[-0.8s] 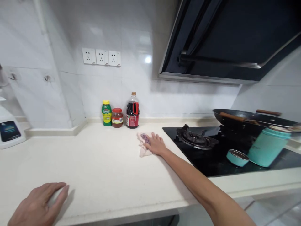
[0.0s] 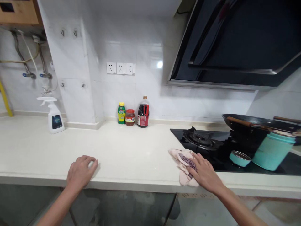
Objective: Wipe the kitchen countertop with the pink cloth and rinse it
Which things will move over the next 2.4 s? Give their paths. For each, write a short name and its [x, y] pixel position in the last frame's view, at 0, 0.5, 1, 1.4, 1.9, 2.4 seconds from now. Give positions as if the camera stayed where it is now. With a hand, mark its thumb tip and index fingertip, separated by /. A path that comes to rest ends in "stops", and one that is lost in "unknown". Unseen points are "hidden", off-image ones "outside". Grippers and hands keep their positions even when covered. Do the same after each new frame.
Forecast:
pink cloth with purple pattern: [187, 165] [122, 176] [135, 178] [202, 183] [143, 181] [109, 184]
left hand: [95, 161]/[95, 163] [95, 160]/[94, 163] [93, 159]/[93, 162] [94, 161]/[94, 163] [95, 161]/[95, 164] [107, 172]/[107, 165]
right hand: [185, 167]/[184, 159] [113, 198]/[113, 172] [134, 191]/[131, 178] [194, 190]/[193, 178] [137, 197]/[139, 179] [108, 203]/[107, 177]

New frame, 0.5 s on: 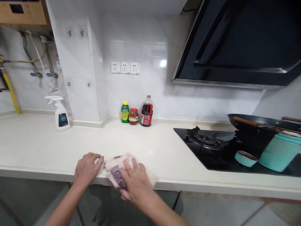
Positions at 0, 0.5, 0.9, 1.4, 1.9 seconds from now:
pink cloth with purple pattern: [127, 173] [140, 175] [207, 181] [148, 179] [115, 180]
left hand: [101, 157]/[100, 160] [99, 156]/[99, 159] [100, 158]/[99, 160] [101, 159]/[101, 161] [113, 169]/[113, 163]
right hand: [119, 194]/[119, 169] [139, 188]/[136, 175] [199, 188]/[197, 177] [142, 194]/[143, 176] [115, 198]/[113, 173]

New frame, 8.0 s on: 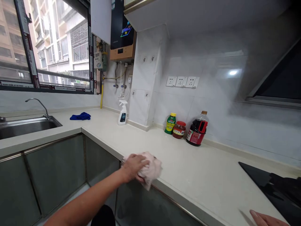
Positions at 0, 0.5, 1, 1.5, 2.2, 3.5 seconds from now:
pink cloth with purple pattern: [146, 168] [120, 151] [181, 189] [177, 183] [240, 189] [222, 213]
left hand: [145, 182]/[149, 162] [120, 164]/[122, 150] [186, 216]/[186, 181] [160, 167]/[163, 164] [147, 154]/[145, 151] [148, 153]/[147, 151]

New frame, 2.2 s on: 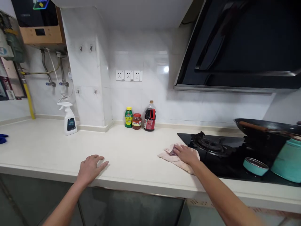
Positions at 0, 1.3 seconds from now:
pink cloth with purple pattern: [179, 157] [172, 184]
right hand: [173, 151]/[171, 148] [176, 192]/[164, 186]

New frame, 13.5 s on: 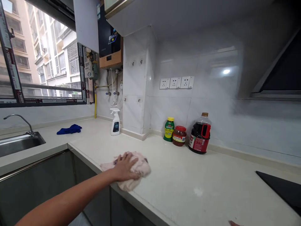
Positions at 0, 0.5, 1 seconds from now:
pink cloth with purple pattern: [130, 169] [152, 151] [224, 179]
left hand: [141, 178]/[139, 159] [166, 152]/[158, 145] [257, 195]/[236, 174]

